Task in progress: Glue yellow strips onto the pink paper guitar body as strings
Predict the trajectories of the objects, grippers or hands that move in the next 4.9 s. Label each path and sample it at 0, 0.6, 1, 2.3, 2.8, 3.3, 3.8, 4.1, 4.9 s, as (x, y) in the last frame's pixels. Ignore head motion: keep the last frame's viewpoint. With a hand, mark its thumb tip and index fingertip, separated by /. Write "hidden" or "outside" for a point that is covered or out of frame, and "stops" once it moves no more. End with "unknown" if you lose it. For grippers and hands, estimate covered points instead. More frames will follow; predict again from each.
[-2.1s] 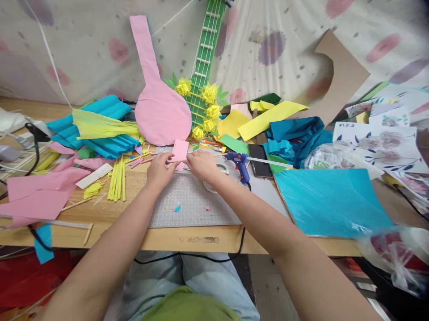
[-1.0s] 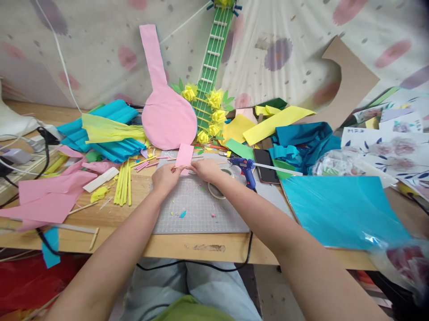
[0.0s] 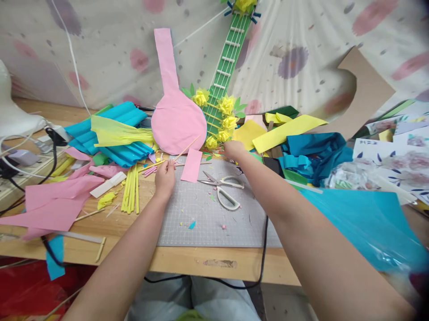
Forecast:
small pink paper rectangle: (192, 166) (192, 166) (198, 163) (190, 150) (209, 164) (208, 168) (220, 168) stops
thin wooden stick: (184, 150) (191, 149) (211, 133) (206, 174) (205, 175) stops
blue hot glue gun: (241, 160) (251, 170) (260, 178) stops
left hand: (171, 160)/(174, 170) (176, 163)/(180, 167) (193, 154)/(195, 157) (184, 165)/(185, 163) (206, 178)/(210, 171) (206, 177)/(206, 167) (202, 177)/(201, 169) (202, 178)/(202, 177) (191, 167)/(187, 165)

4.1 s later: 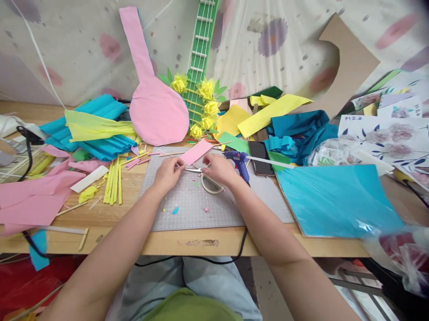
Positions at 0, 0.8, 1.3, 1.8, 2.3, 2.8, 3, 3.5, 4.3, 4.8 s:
white-handled scissors: (210, 178) (209, 176) (207, 169) (201, 174) stops
left hand: (184, 167)/(185, 166) (172, 157)/(169, 155) (186, 165)/(182, 163) (188, 168)/(185, 165) (187, 167)/(183, 164) (189, 168)/(190, 168) (188, 169)/(191, 170) (187, 167)/(190, 171) (186, 167)/(189, 172) (188, 169)/(191, 169)
right hand: (203, 170)/(204, 166) (218, 182)/(215, 173) (202, 173)/(210, 164) (193, 181)/(203, 173) stops

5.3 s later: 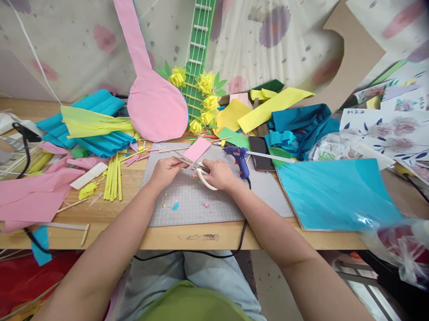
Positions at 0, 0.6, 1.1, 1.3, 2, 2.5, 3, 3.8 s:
thin wooden stick: (188, 164) (187, 164) (187, 163) (186, 163) (169, 155) (169, 156) (166, 153) (167, 159)
white-handled scissors: (202, 170) (202, 170) (203, 170) (202, 170) (216, 163) (219, 174) stops
blue hot glue gun: (239, 157) (239, 157) (239, 157) (239, 157) (239, 157) (238, 153) (236, 155) (204, 153)
left hand: (186, 164)/(189, 164) (185, 164)/(188, 166) (185, 163)/(191, 168) (186, 163)/(190, 168) (173, 152)/(176, 155) (174, 151)/(177, 148) (172, 147)/(172, 142) (168, 154)/(165, 148)
right hand: (193, 175)/(204, 171) (193, 174)/(204, 170) (194, 177)/(203, 171) (193, 176)/(203, 171) (215, 167)/(222, 166) (219, 167)/(224, 165) (229, 161)/(235, 159) (190, 155)/(195, 153)

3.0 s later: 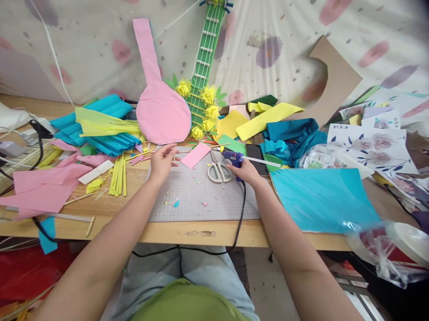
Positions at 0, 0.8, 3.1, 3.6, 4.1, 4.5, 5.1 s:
thin wooden stick: (170, 154) (171, 160) (185, 169) (187, 167) (187, 168) (188, 167) (177, 156)
blue hot glue gun: (234, 160) (206, 155) hidden (214, 162) (216, 161) (218, 160) (238, 158)
left hand: (176, 149)/(176, 145) (172, 155)/(169, 150) (188, 164)/(187, 166) (190, 165)/(187, 169) (190, 167)/(188, 169) (190, 166)/(188, 169) (179, 155)/(177, 156)
right hand: (228, 165)/(233, 164) (193, 157)/(197, 156) unknown

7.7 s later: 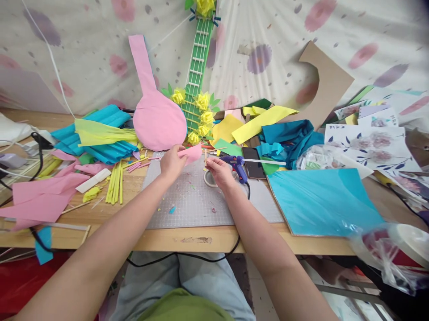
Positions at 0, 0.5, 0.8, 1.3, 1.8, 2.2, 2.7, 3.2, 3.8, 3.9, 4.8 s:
small pink paper rectangle: (191, 153) (199, 159) (194, 160) (196, 162) (195, 162) (194, 163) (190, 158) (190, 161) stops
thin wooden stick: (206, 160) (203, 160) (208, 156) (190, 169) (189, 169) hidden hidden hidden (192, 163) (192, 163) (191, 166)
left hand: (187, 155)/(184, 150) (190, 164)/(189, 161) (189, 166)/(190, 163) (191, 169)/(196, 166) (195, 170)/(196, 169) (191, 169)/(194, 167) (188, 164)/(188, 161) (189, 165)/(190, 162) (189, 162)/(190, 164) (180, 158)/(181, 164) (191, 164)/(191, 161)
right hand: (207, 160)/(207, 163) (203, 160)/(202, 162) (206, 159)/(207, 162) (193, 171)/(195, 174) (193, 172)/(194, 175) (196, 170)/(196, 170) (191, 166)/(199, 165) (190, 168)/(200, 166) (197, 167)/(204, 166) (198, 167)/(204, 166) (196, 171)/(199, 168)

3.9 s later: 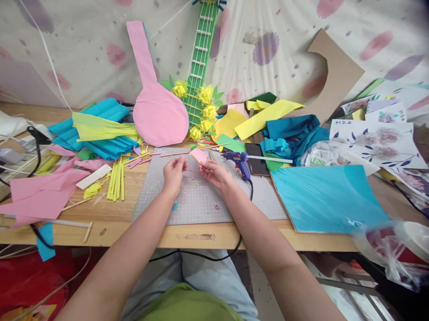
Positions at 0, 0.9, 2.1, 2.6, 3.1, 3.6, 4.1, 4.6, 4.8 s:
left hand: (182, 154)/(183, 160) (194, 160)/(194, 157) (192, 160)/(191, 161) (189, 156)/(189, 157) (192, 159)/(190, 165) (189, 159)/(187, 163) (170, 148)/(172, 157) (192, 160)/(191, 158) (193, 161)/(192, 159)
right hand: (201, 163)/(207, 163) (199, 167)/(202, 164) (193, 166)/(198, 158) stops

